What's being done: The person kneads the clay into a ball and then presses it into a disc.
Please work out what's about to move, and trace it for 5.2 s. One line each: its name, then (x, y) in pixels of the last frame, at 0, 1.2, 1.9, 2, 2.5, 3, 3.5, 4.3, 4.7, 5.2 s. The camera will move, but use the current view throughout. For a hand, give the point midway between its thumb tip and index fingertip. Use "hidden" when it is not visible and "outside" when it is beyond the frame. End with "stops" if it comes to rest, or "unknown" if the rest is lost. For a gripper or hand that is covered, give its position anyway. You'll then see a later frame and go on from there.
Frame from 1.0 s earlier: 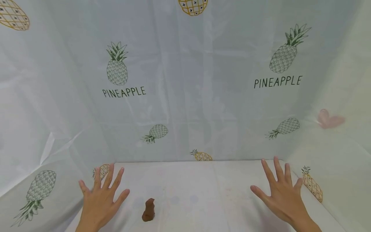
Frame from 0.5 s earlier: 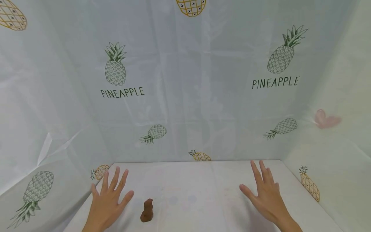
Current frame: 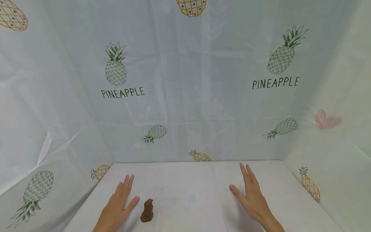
brown lump of clay: (147, 211) (147, 211) (149, 210) (150, 209) (159, 203) (171, 197) (185, 190) (198, 185) (201, 184) (202, 183)
left hand: (135, 188) (148, 208) (152, 210) (153, 209) (162, 201) (173, 195) (187, 189) (201, 185) (204, 185) (206, 184)
right hand: (238, 176) (212, 180) (206, 180) (206, 180) (209, 175) (212, 170) (214, 163) (220, 157) stops

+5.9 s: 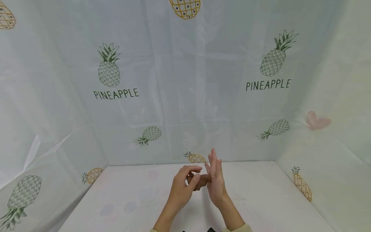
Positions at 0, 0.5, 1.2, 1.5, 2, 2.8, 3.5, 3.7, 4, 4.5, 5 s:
brown lump of clay: (199, 182) (198, 184) (196, 185) (202, 184) (190, 184) (201, 185) (187, 183) (192, 185) (205, 185) (203, 184) (195, 186)
left hand: (203, 174) (195, 165) (183, 160) (186, 163) (175, 161) (189, 170) (172, 161) (178, 163) (192, 170) (190, 170) (179, 164)
right hand: (218, 156) (214, 155) (214, 158) (221, 156) (205, 162) (219, 159) (205, 166) (211, 163) (227, 157) (218, 158) (215, 164)

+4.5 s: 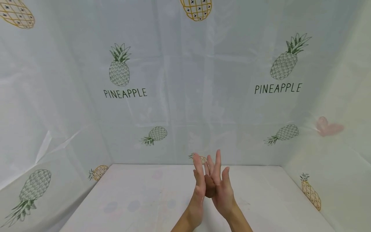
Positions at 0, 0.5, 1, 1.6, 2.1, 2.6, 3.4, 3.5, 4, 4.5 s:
brown lump of clay: (210, 186) (202, 188) (213, 188) (211, 189) (195, 188) (198, 189) (214, 193) (212, 194) (196, 194) (193, 191)
left hand: (198, 171) (186, 165) (200, 175) (197, 175) (176, 164) (183, 167) (200, 178) (198, 177) (182, 167) (179, 165)
right hand: (225, 160) (223, 166) (231, 162) (224, 163) (209, 170) (217, 167) (226, 161) (223, 163) (208, 169) (208, 169)

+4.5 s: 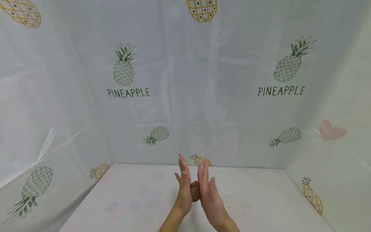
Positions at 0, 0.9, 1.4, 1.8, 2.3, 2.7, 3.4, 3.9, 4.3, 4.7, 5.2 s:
brown lump of clay: (195, 191) (215, 196) (200, 198) (196, 197) (207, 199) (219, 201) (204, 199) (198, 197) (213, 200) (215, 201) (203, 201)
left hand: (181, 165) (203, 176) (186, 168) (181, 164) (196, 171) (208, 180) (193, 171) (183, 165) (202, 174) (203, 174) (191, 169)
right hand: (211, 170) (231, 163) (212, 169) (211, 171) (227, 166) (242, 163) (215, 168) (214, 169) (230, 164) (230, 162) (210, 168)

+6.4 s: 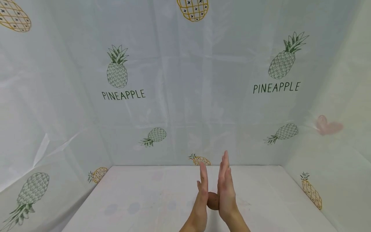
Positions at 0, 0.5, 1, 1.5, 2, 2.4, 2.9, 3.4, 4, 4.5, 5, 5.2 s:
brown lump of clay: (213, 201) (208, 201) (197, 201) (209, 199) (221, 202) (207, 200) (188, 200) (207, 201) (199, 202) (196, 201) (205, 203) (208, 205)
left hand: (204, 177) (197, 175) (184, 167) (198, 174) (210, 183) (197, 179) (170, 164) (196, 174) (186, 170) (182, 166) (194, 176) (198, 180)
right hand: (229, 161) (218, 165) (207, 169) (225, 163) (244, 159) (218, 164) (201, 171) (220, 164) (207, 170) (208, 169) (224, 164) (225, 163)

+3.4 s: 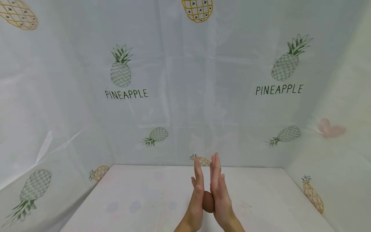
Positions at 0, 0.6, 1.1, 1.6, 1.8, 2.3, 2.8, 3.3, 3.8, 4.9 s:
brown lump of clay: (208, 202) (201, 202) (198, 201) (207, 204) (210, 206) (203, 206) (197, 202) (203, 200) (216, 203) (188, 200)
left hand: (198, 175) (189, 170) (184, 167) (196, 176) (200, 180) (193, 177) (183, 166) (190, 170) (207, 179) (171, 161)
right hand: (222, 165) (209, 170) (210, 170) (226, 165) (227, 164) (214, 168) (208, 169) (219, 165) (234, 160) (201, 171)

